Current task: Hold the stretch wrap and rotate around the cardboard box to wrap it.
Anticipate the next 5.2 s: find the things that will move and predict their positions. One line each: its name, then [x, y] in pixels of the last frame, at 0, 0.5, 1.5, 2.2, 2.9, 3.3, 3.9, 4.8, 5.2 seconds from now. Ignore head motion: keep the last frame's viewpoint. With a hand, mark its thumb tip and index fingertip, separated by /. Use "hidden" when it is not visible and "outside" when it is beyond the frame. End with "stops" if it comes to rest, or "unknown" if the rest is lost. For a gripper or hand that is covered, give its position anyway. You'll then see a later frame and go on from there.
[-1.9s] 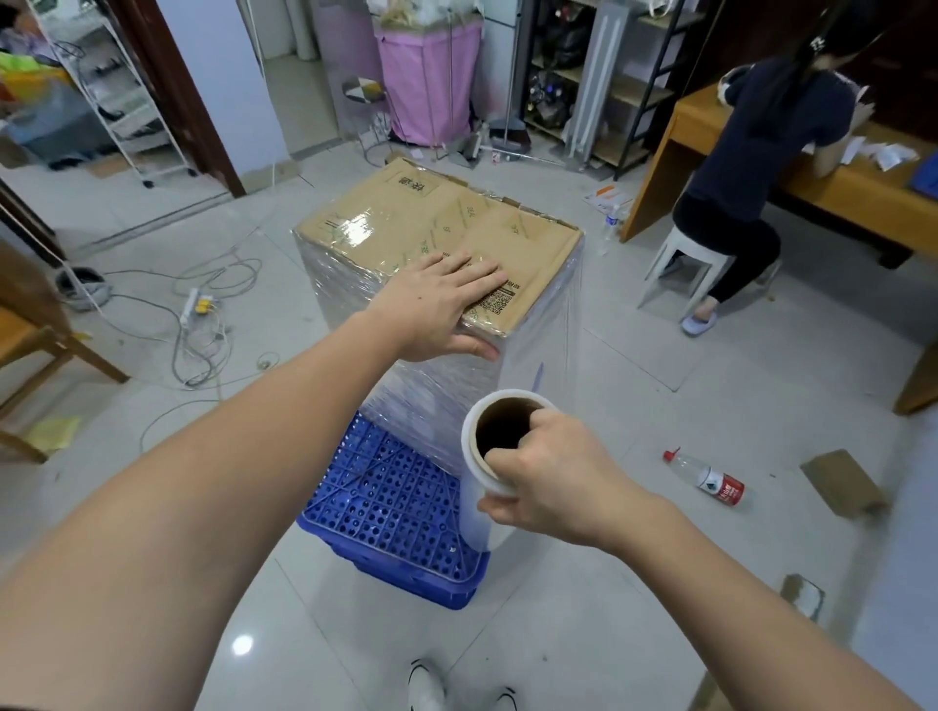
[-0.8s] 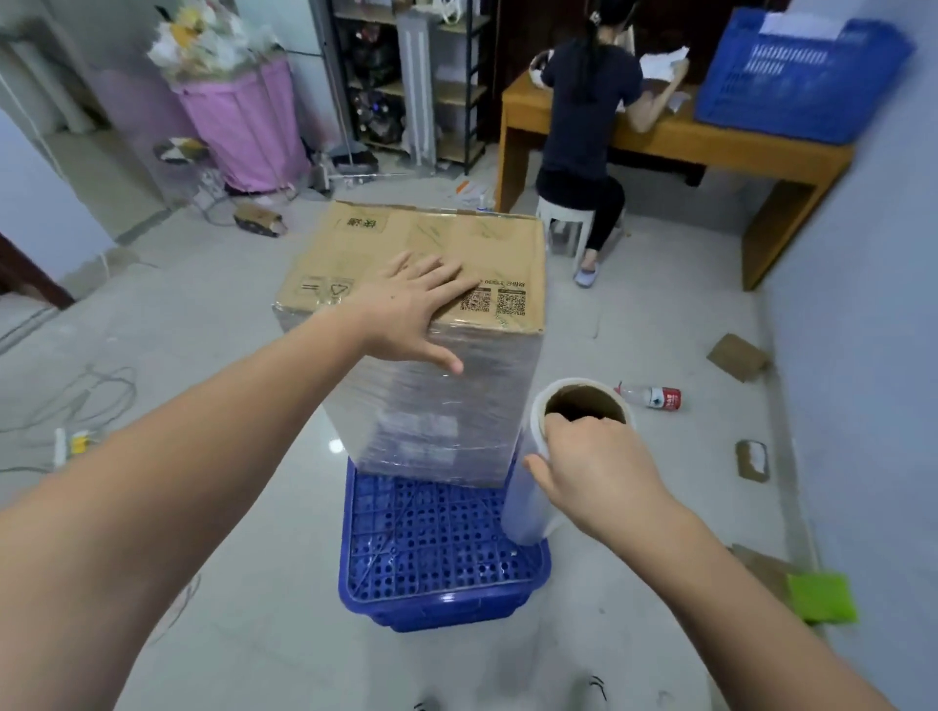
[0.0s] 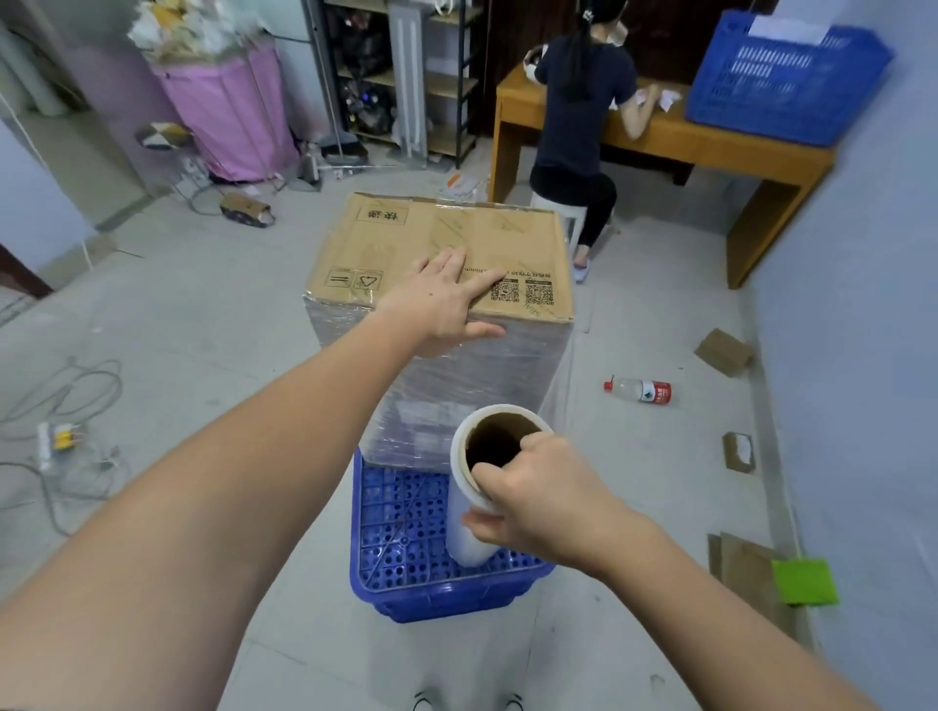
roll of clear stretch wrap: [488, 478] [480, 479] [412, 477] [373, 504] [317, 499] [299, 476] [245, 448] [209, 432] [239, 406]
left hand: [506, 325]/[500, 263] [505, 325]/[500, 261] [392, 314]/[413, 261] [423, 336]/[426, 278] [415, 339]/[423, 282] [327, 370]/[401, 301] [343, 383]/[407, 311] [327, 351]/[400, 308] [322, 305]/[407, 269]
right hand: [473, 524]/[511, 500] [433, 509]/[465, 472] [401, 445]/[434, 460] [344, 521]/[386, 524] [306, 478]/[327, 501] [293, 425]/[320, 475] [246, 453]/[249, 475] [203, 396]/[233, 415] [261, 391]/[239, 403]

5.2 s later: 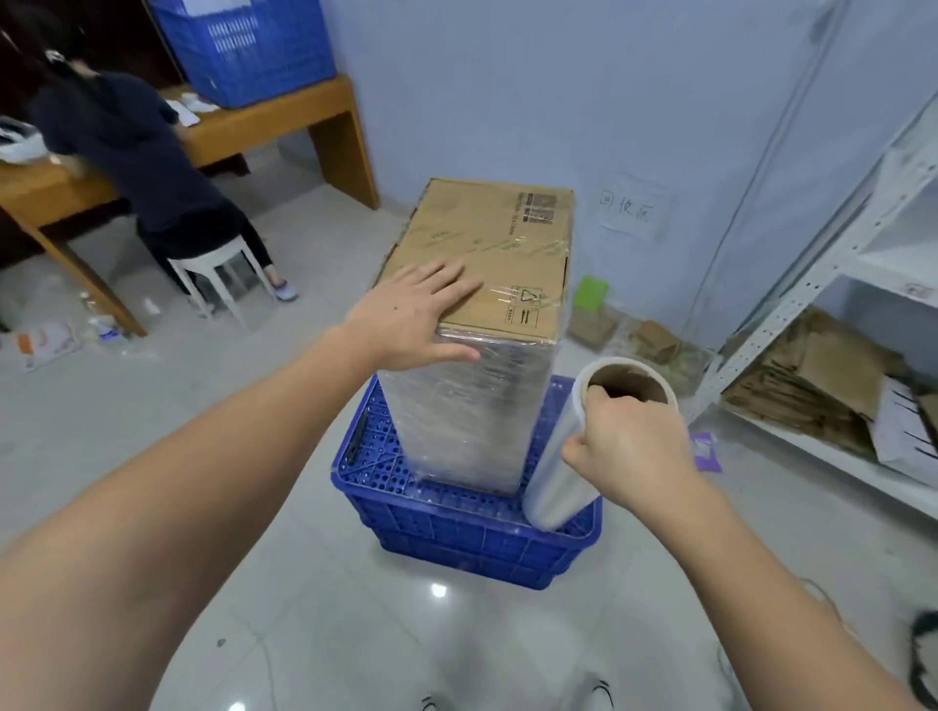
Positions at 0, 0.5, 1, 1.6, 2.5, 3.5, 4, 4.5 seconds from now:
roll of clear stretch wrap: [591, 441] [560, 456] [500, 484] [494, 494] [445, 479] [379, 461] [371, 461] [353, 428]
left hand: [483, 354]/[478, 271] [508, 342]/[493, 269] [521, 356]/[503, 281] [499, 358]/[499, 277] [466, 343]/[489, 289] [464, 343]/[486, 288] [447, 357]/[484, 290] [396, 362]/[471, 299]
right hand: [569, 427]/[601, 429] [548, 490]/[581, 467] [497, 535]/[524, 509] [451, 485]/[480, 476] [427, 484]/[448, 490] [326, 459]/[367, 464] [368, 451]/[376, 438] [355, 392]/[361, 432]

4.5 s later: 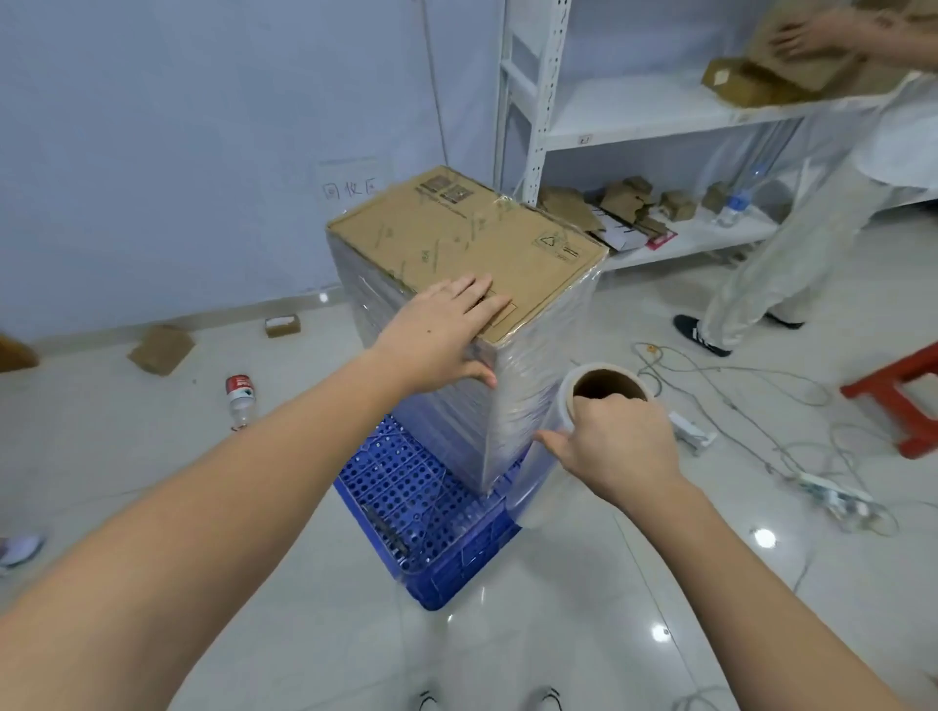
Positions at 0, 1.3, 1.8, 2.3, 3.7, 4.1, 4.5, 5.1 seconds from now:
roll of clear stretch wrap: [575, 440] [514, 476] [491, 449] [443, 453] [328, 412] [326, 404] [292, 377] [270, 350]
left hand: [500, 384]/[503, 288] [502, 381]/[512, 283] [448, 333]/[482, 259] [457, 326]/[489, 256] [423, 325]/[471, 274] [380, 285]/[431, 239] stops
right hand: [531, 423]/[589, 433] [493, 512]/[508, 477] [489, 423]/[503, 426] [414, 465]/[442, 475] [303, 384]/[356, 398] [323, 370]/[349, 400] [302, 345]/[304, 371] [248, 366]/[255, 366]

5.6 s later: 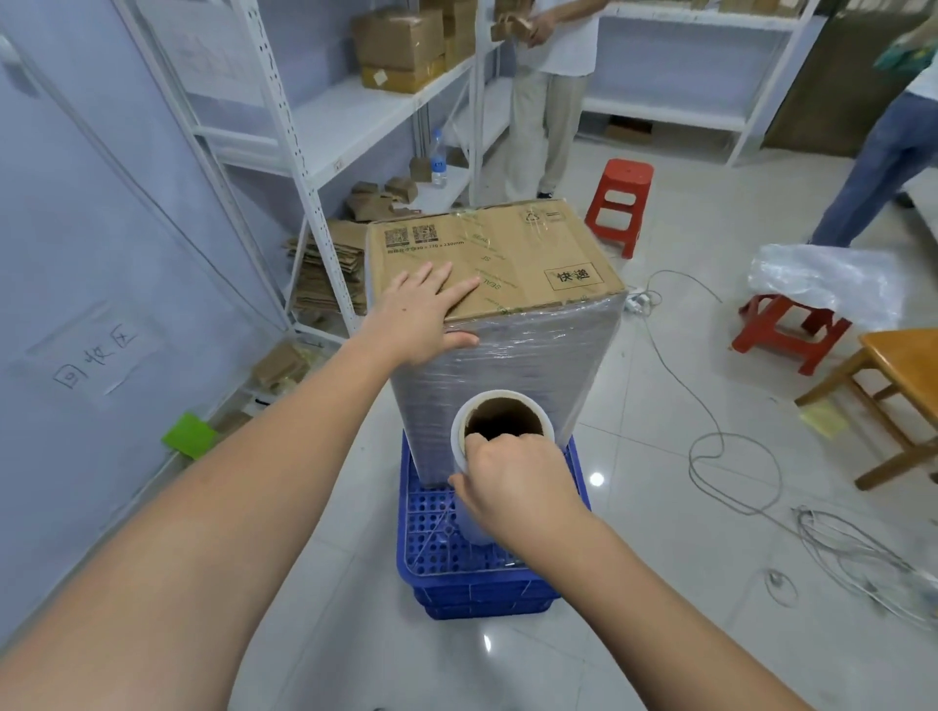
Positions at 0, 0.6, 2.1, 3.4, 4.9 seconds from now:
roll of clear stretch wrap: [494, 460] [452, 447] [357, 449] [328, 430] [268, 411]
left hand: [481, 336]/[476, 270] [428, 351]/[459, 288] [447, 336]/[461, 288] [392, 356]/[452, 297] [371, 317]/[431, 278]
right hand: [452, 454]/[480, 458] [443, 409]/[464, 426] [307, 441]/[350, 436] [321, 423]/[325, 438] [290, 369]/[280, 405]

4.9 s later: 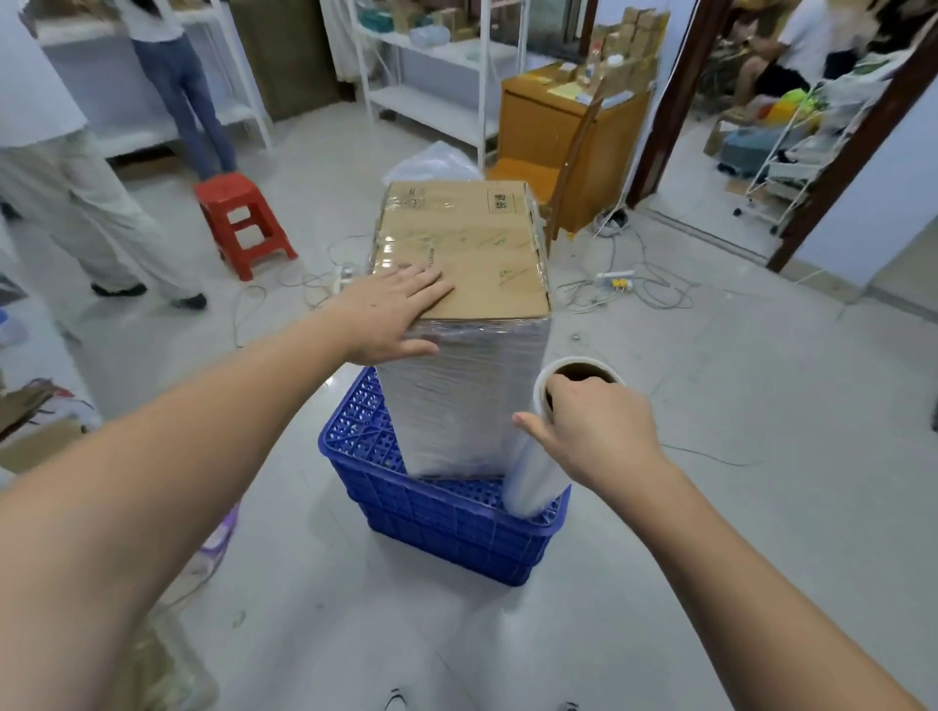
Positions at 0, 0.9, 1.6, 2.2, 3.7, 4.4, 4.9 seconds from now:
roll of clear stretch wrap: [558, 432] [515, 435] [495, 453] [421, 468] [404, 466] [373, 455] [381, 472]
left hand: [445, 344]/[453, 271] [448, 343]/[446, 272] [453, 326]/[451, 267] [456, 331]/[454, 272] [453, 331]/[450, 273] [408, 339]/[448, 284] [396, 365]/[455, 287]
right hand: [515, 403]/[565, 413] [452, 407]/[525, 435] [473, 460]/[508, 460] [426, 509]/[439, 483] [359, 474]/[402, 460] [327, 432]/[375, 448] [357, 490]/[361, 498]

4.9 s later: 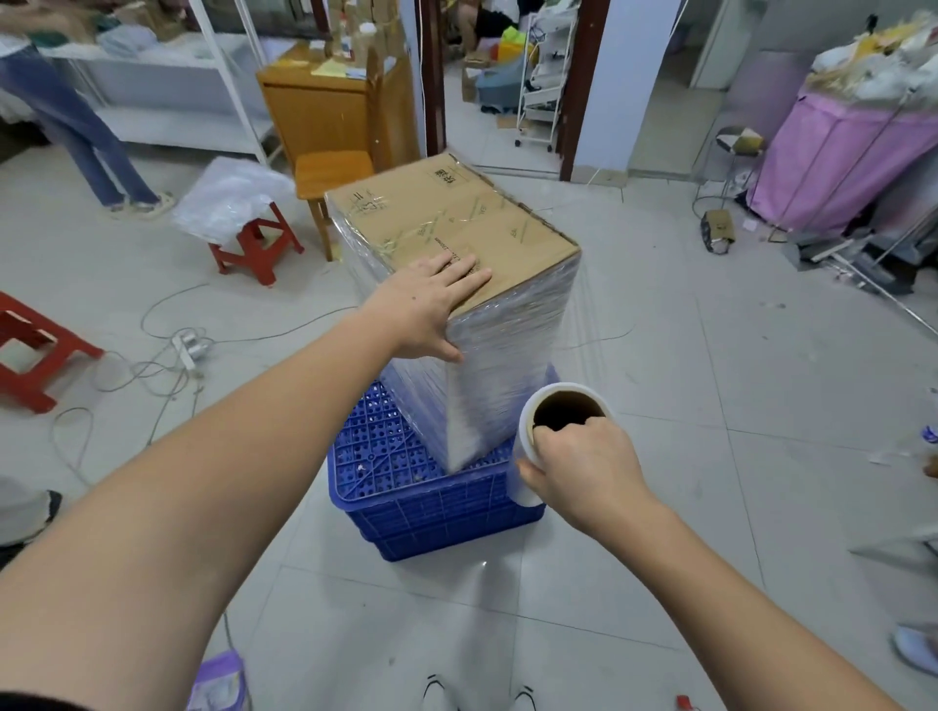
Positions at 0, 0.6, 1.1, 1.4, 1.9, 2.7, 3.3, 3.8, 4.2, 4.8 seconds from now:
roll of clear stretch wrap: [553, 441] [464, 467] [413, 455] [356, 424] [350, 421] [323, 414] [316, 390] [270, 375] [275, 378] [265, 389]
left hand: [467, 360]/[488, 263] [468, 359]/[488, 265] [454, 371]/[484, 268] [428, 365]/[483, 279] [430, 363]/[482, 275] [425, 361]/[476, 274] [412, 330]/[473, 273] [429, 333]/[486, 275] stops
right hand: [532, 473]/[562, 468] [456, 504]/[481, 492] [402, 484]/[428, 473] [345, 457]/[367, 447] [320, 445]/[349, 446] [290, 386]/[322, 405] [311, 357]/[323, 397] [251, 398]/[247, 391] [244, 379]/[257, 390] [240, 357]/[257, 400]

